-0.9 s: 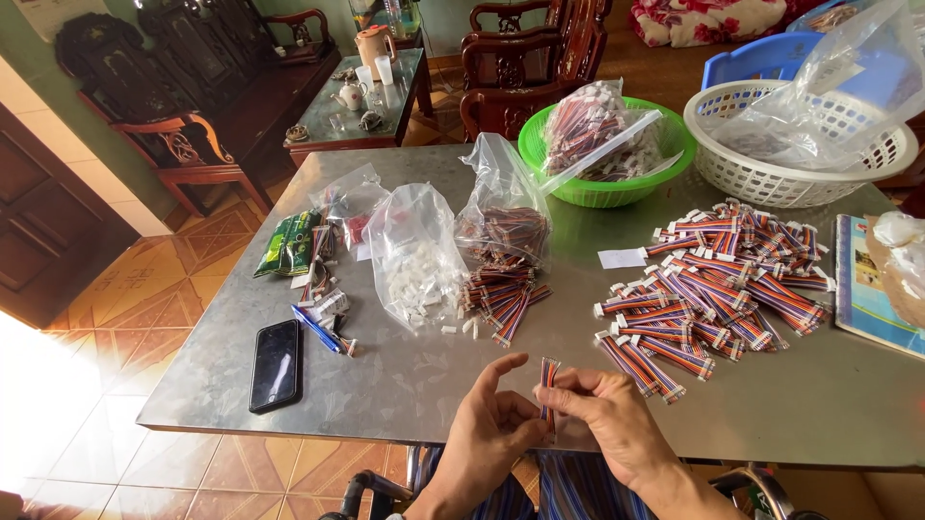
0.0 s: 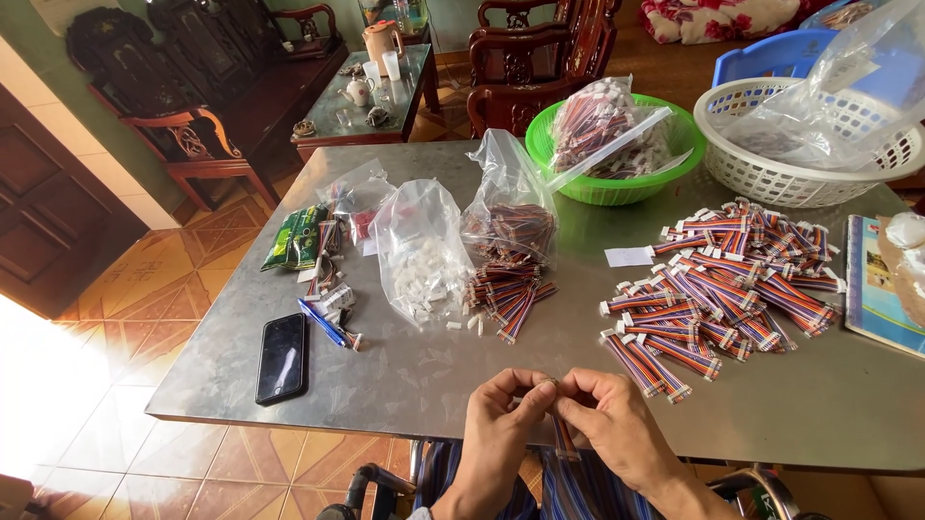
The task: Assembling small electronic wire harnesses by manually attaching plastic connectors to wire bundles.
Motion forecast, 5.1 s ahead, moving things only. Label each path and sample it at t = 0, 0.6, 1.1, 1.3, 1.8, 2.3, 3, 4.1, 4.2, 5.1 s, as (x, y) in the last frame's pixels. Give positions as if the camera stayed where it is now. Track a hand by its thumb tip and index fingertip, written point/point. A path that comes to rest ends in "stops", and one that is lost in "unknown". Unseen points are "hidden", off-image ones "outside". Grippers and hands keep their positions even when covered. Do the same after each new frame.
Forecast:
striped multicolor wire bundle: (561, 425) (553, 397) (576, 378) (575, 378) (571, 380) (564, 383) (570, 393) stops
small white plastic connector: hidden hidden hidden hidden (525, 369) (540, 373) (545, 386) (550, 387) (551, 386) (544, 380)
left hand: (553, 385)/(553, 390) (544, 371)/(537, 389) (485, 322)/(477, 330) (485, 333)/(487, 332) (531, 371)/(526, 364) (536, 368)/(545, 363) (537, 386)/(553, 375) (542, 387)/(556, 381) (543, 385)/(557, 381) (541, 374)/(543, 390)
right hand: (547, 395)/(561, 419) (545, 382)/(540, 395) (567, 375)/(568, 393) (567, 374)/(574, 395) (563, 378)/(554, 387) (558, 383)/(551, 393) (559, 387)/(567, 417) (558, 388)/(566, 411) (558, 396)/(572, 412) (549, 389)/(548, 403)

